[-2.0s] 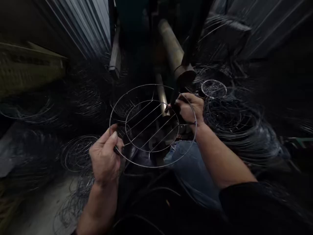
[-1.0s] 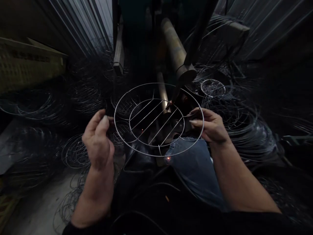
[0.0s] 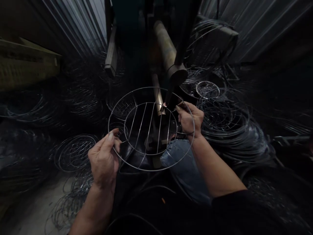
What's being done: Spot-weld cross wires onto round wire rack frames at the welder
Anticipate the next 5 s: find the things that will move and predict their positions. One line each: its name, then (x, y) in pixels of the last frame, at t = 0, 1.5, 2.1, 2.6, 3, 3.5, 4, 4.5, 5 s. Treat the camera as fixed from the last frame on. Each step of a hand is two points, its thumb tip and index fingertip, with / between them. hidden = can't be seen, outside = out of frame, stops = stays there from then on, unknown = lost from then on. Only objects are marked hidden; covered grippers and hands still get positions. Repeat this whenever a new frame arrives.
round wire rack: (151, 129) (146, 122) (147, 122) (146, 122) (146, 121) (144, 135) (148, 130) (150, 125) (153, 124)
left hand: (115, 135)/(118, 133) (111, 129)/(116, 131) (111, 129)/(117, 132) (110, 129)/(116, 134) (110, 130)/(115, 132) (112, 133)/(117, 131) (116, 132)/(119, 129) (120, 129)/(122, 127) (120, 125)/(124, 124)
right hand: (176, 107)/(177, 106) (166, 98)/(168, 99) (166, 99)/(168, 99) (165, 98)/(167, 98) (172, 111)/(174, 106) (174, 142)/(175, 135) (180, 139)/(184, 134) (181, 130)/(186, 125) (189, 119)/(195, 117)

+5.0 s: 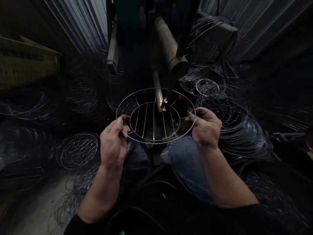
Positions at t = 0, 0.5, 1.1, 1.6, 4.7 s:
round wire rack: (156, 118) (159, 123) (163, 125) (165, 130) hidden
left hand: (124, 118)/(127, 118) (147, 145)/(144, 142) (146, 142)/(143, 141) (147, 145)/(144, 143) unknown
right hand: (190, 113)/(196, 111) (187, 115)/(192, 112) (190, 119)/(193, 115) (192, 130)/(196, 122) (194, 160)/(192, 155)

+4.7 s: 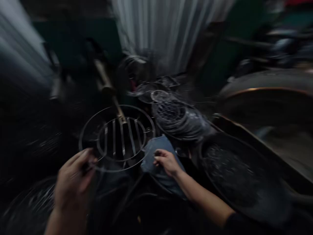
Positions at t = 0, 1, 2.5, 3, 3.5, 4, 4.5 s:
round wire rack: hidden (117, 116) (94, 105) (93, 103) (93, 102) (90, 107) (89, 129)
right hand: (152, 158)/(153, 154) (149, 159)/(150, 157) (146, 158)/(147, 156) (147, 158)/(148, 156) (147, 157)/(148, 156) (144, 160)/(145, 158) (149, 163)/(151, 158)

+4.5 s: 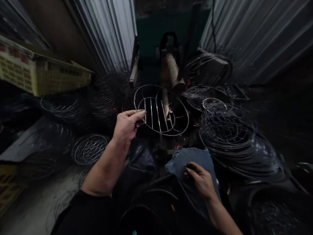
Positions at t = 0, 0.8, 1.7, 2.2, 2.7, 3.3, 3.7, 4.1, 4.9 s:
round wire rack: (159, 112) (145, 134) (93, 146) stops
round wire rack: hidden hidden (211, 122) (226, 120) (196, 150) (173, 152) (169, 142) (170, 139) (169, 136)
left hand: (149, 110)/(146, 111) (133, 132)/(135, 132) unknown
right hand: (187, 167)/(188, 163) (179, 168)/(184, 164) (182, 149)/(184, 147) (246, 117)/(248, 119) (218, 168)/(213, 166) (202, 130)/(196, 131) (196, 126)/(193, 125) (203, 129)/(201, 123) (204, 131)/(203, 125)

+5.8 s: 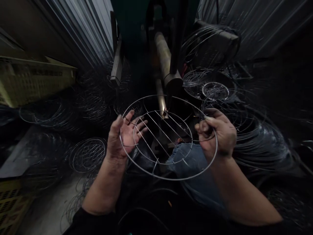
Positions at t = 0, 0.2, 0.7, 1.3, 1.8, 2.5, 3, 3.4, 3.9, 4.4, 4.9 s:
round wire rack: (166, 137) (164, 137) (163, 137) (160, 138) (159, 136) (160, 135) (158, 134) (151, 128) (154, 130) (161, 133) (153, 126)
left hand: (122, 114)/(135, 110) (131, 123)/(136, 112) (130, 121)/(136, 112) (131, 116)/(138, 109) (129, 115)/(137, 108) (130, 115)/(138, 109) (126, 124)/(131, 114) (120, 123)/(124, 114) (115, 122)/(125, 115) (121, 128)/(138, 124) (141, 154)/(137, 134)
right hand: (206, 121)/(208, 113) (203, 116)/(203, 111) (171, 104)/(170, 101) (170, 104)/(172, 101) (169, 102)/(171, 100) (171, 103)/(173, 99) (179, 112)/(184, 109) (167, 103)/(171, 102) (186, 123)/(188, 116) (189, 142)/(194, 134) (180, 112)/(182, 112)

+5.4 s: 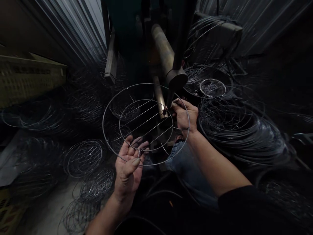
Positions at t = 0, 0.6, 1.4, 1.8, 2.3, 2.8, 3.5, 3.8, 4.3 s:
round wire rack: (146, 125) (143, 120) (160, 129) (157, 133) (153, 132) (150, 130) (153, 130) (153, 131) (145, 123)
left hand: (140, 156)/(132, 137) (147, 155)/(135, 137) (115, 124)/(112, 115) (122, 124)/(114, 114) (117, 124)/(103, 111) (114, 124)/(102, 113) (116, 124)/(106, 112) (115, 122)/(109, 112) (109, 125)/(96, 115)
right hand: (170, 100)/(171, 105) (176, 117)/(177, 117) (181, 108)/(184, 108) (178, 107)/(182, 107) (173, 105)/(177, 106) (171, 104)/(174, 103) (177, 112)/(179, 105) (187, 119)/(189, 117) (174, 106)/(176, 106)

